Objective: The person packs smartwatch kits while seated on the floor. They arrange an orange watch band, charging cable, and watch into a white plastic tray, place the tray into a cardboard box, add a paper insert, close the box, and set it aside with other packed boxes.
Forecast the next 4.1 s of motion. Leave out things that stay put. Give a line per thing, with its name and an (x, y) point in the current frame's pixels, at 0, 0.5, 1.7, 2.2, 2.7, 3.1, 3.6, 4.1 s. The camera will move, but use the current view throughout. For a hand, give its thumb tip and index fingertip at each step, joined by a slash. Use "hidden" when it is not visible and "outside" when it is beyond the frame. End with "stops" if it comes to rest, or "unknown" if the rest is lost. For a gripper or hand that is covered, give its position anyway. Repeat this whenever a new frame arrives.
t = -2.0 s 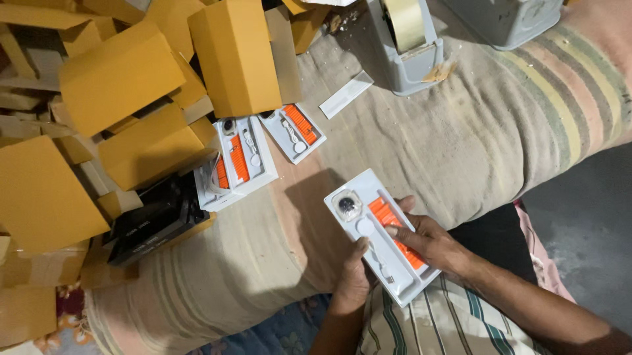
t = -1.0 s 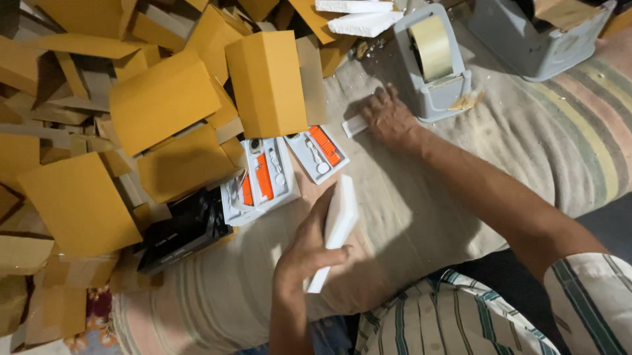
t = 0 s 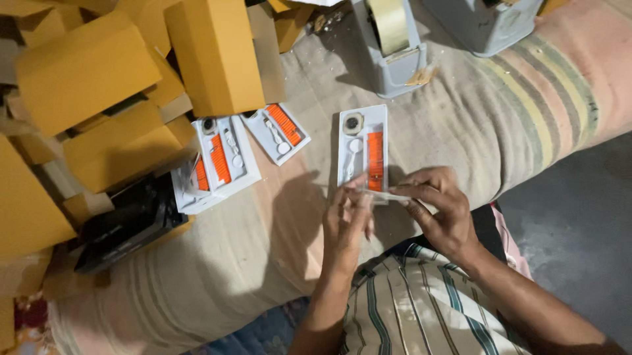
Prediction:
white tray with smartwatch kit: (362, 153) (362, 153) (357, 167) (359, 152) stops
white paper insert: (383, 195) (366, 183) (340, 159) stops
black smartwatch box lid: hidden hidden hidden hidden (91, 242) (107, 236) (102, 227) (356, 196)
left hand: (363, 198)/(368, 178) (354, 204)/(355, 201) (364, 211)/(318, 168) (351, 195)/(316, 145) (122, 222)/(117, 207) (154, 240)/(144, 226) (82, 255)/(65, 252) (302, 222)/(306, 206)
right hand: (404, 203)/(397, 190) (424, 176)/(421, 146) (401, 167)/(398, 145) (404, 173)/(413, 146) (415, 176)/(424, 155) (413, 181)/(421, 160) (406, 178)/(414, 161) (386, 200)/(381, 182)

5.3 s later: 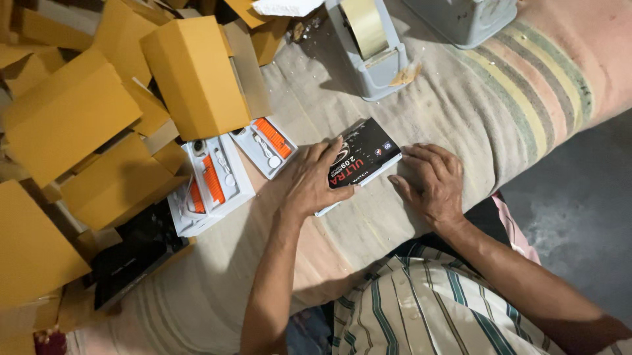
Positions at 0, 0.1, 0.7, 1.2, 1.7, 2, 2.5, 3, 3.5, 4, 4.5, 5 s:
black smartwatch box lid: (357, 160) (358, 162) (353, 165) (351, 174) (351, 174) (351, 174) (351, 174) (351, 174) (355, 167) (358, 167) (364, 167) (363, 169)
strip of clear tape: hidden hidden hidden hidden hidden (395, 78) (401, 91) (401, 103) (376, 193) (372, 195) (382, 197) (374, 201)
left hand: (353, 193)/(338, 136) (360, 198)/(345, 141) (367, 189)/(355, 144) (364, 141)/(372, 144) (385, 149)/(383, 148) (376, 125)/(387, 131) (381, 77)/(390, 82) (399, 93)/(395, 98) (366, 183)/(364, 172) (365, 188)/(357, 171) (391, 185)/(329, 146) (355, 185)/(324, 156)
right hand: (393, 179)/(405, 159) (393, 179)/(406, 159) (429, 146)/(430, 131) (400, 34)/(411, 17) (388, 36)/(404, 7) (410, 73)/(425, 49) (411, 96)/(427, 80) (409, 110)/(420, 95) (386, 200)/(401, 184) (386, 202)/(403, 191) (389, 205)/(403, 192) (392, 206)/(397, 188)

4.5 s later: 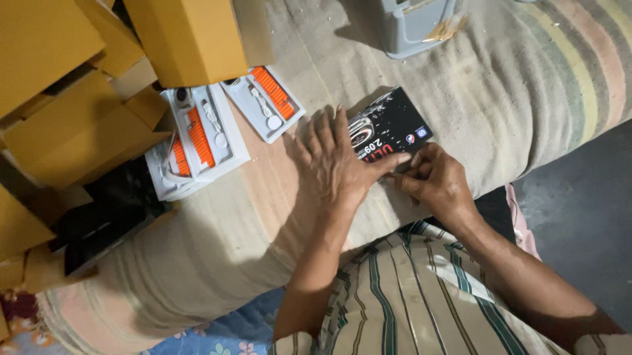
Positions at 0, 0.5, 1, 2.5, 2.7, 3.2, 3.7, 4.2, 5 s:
white tray with smartwatch kit: hidden hidden hidden (345, 124) (347, 123) (340, 97) hidden hidden hidden
black smartwatch box lid: (375, 135) (374, 137) (373, 133) (338, 112) (339, 109) (327, 83) (348, 126) (357, 131) (367, 115)
strip of clear tape: (391, 170) (381, 173) (376, 161) hidden hidden hidden hidden hidden hidden
left hand: (404, 158)/(337, 106) (364, 154)/(332, 118) (344, 180)/(353, 123) (335, 123)/(317, 124) (334, 121)/(315, 123) (316, 118)/(310, 118) (358, 194)/(361, 192) (316, 217)/(331, 194) (396, 138)/(378, 80)
right hand: (397, 179)/(414, 166) (400, 180)/(409, 161) (386, 161)/(407, 146) (353, 114)/(353, 92) (352, 113)/(356, 89) (370, 121)/(394, 47) (382, 147)/(368, 108) (294, 186)/(290, 127) (476, 18)/outside

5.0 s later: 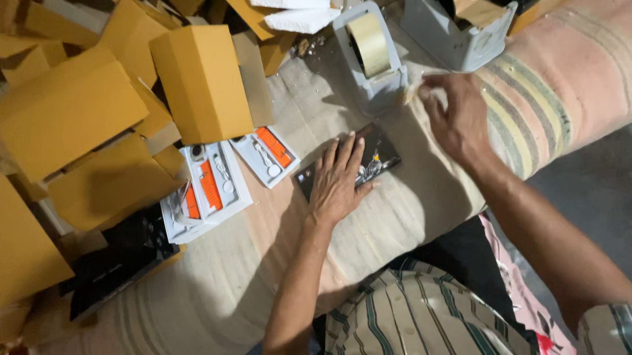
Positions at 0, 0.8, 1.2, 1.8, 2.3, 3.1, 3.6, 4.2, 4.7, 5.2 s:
black smartwatch box lid: (349, 168) (349, 168) (349, 168) (349, 168) (349, 168) (348, 166) (355, 162) (356, 165) (338, 156) (338, 153)
strip of clear tape: hidden (373, 59) (375, 100) (388, 110) (380, 157) (354, 195) (358, 192) (357, 199) (337, 169) hidden
left hand: (377, 184)/(358, 139) (373, 37)/(359, 57) (351, 80)/(354, 96) (387, 97)/(383, 103) (372, 155)/(368, 149) (346, 185)/(323, 166) (362, 163)/(327, 137) (341, 206)/(341, 155) (331, 182)/(324, 167) (331, 173)/(317, 170)
right hand: (424, 94)/(430, 82) (381, 60)/(404, 29) (398, 101)/(414, 85) (392, 113)/(406, 104) (391, 163)/(403, 147) (363, 197)/(383, 191) (365, 197)/(382, 193) (368, 196)/(381, 179) (338, 165)/(362, 140) (364, 161)/(366, 138)

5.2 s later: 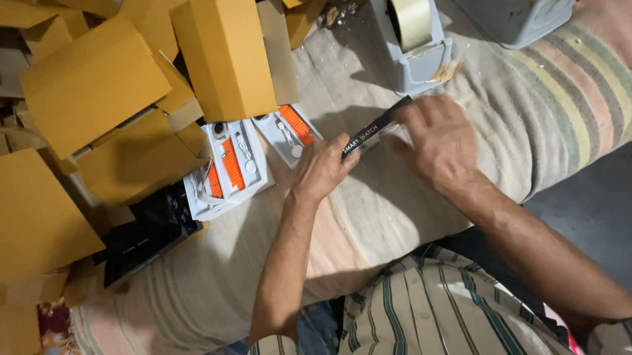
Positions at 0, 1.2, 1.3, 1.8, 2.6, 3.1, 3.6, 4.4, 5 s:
white tray with smartwatch kit: hidden hidden hidden hidden hidden (378, 161) (388, 148) hidden hidden
black smartwatch box lid: (367, 133) (382, 164) (383, 166) (373, 170) (377, 168) (380, 187) (381, 154) (375, 153) (381, 181)
left hand: (357, 154)/(342, 151) (382, 220)/(342, 161) (377, 217)/(322, 167) (372, 211)/(318, 172) (371, 208)/(348, 160) (336, 168)/(324, 164) (327, 194)/(305, 176) (361, 162)/(345, 145) (326, 170)/(326, 164)
right hand: (396, 143)/(400, 118) (396, 206)/(380, 143) (373, 206)/(372, 140) (369, 163)/(373, 119) (402, 193)/(389, 132) (377, 149)/(363, 114) (341, 179)/(348, 135) (392, 151)/(394, 129) (382, 190)/(374, 130)

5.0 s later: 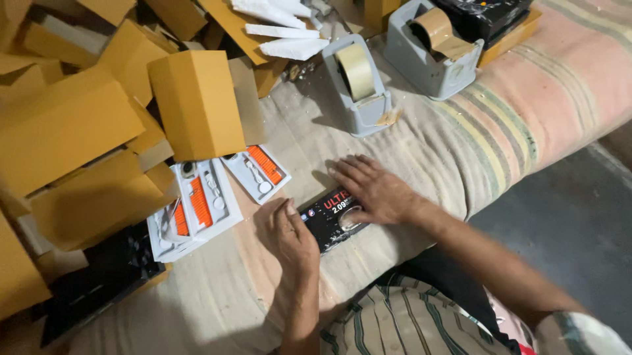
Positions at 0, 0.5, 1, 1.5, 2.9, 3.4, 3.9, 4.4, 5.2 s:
black smartwatch box lid: (339, 212) (417, 70) outside outside outside outside outside hidden hidden
white plastic tray: (256, 172) (256, 172) (256, 172) (256, 172) (318, 167) (317, 160) (277, 206) (274, 203) (282, 199)
silver smartwatch body: hidden hidden hidden hidden hidden hidden (318, 141) (319, 142) (337, 155)
left hand: (290, 206)/(291, 200) (303, 209)/(299, 202) (313, 211)/(307, 202) (312, 206)/(302, 195) (329, 179)/(304, 175) (350, 177)/(320, 149) (259, 231)/(246, 228) (308, 247)/(269, 229) (304, 240)/(279, 222)
right hand: (343, 223)/(333, 169) (438, 131)/(457, 68) (458, 16)/outside (418, 64)/(432, 43) (345, 223)/(345, 210) (408, 228)/(409, 214) (359, 188)/(357, 177) (323, 156)/(316, 139) (387, 136)/(333, 138)

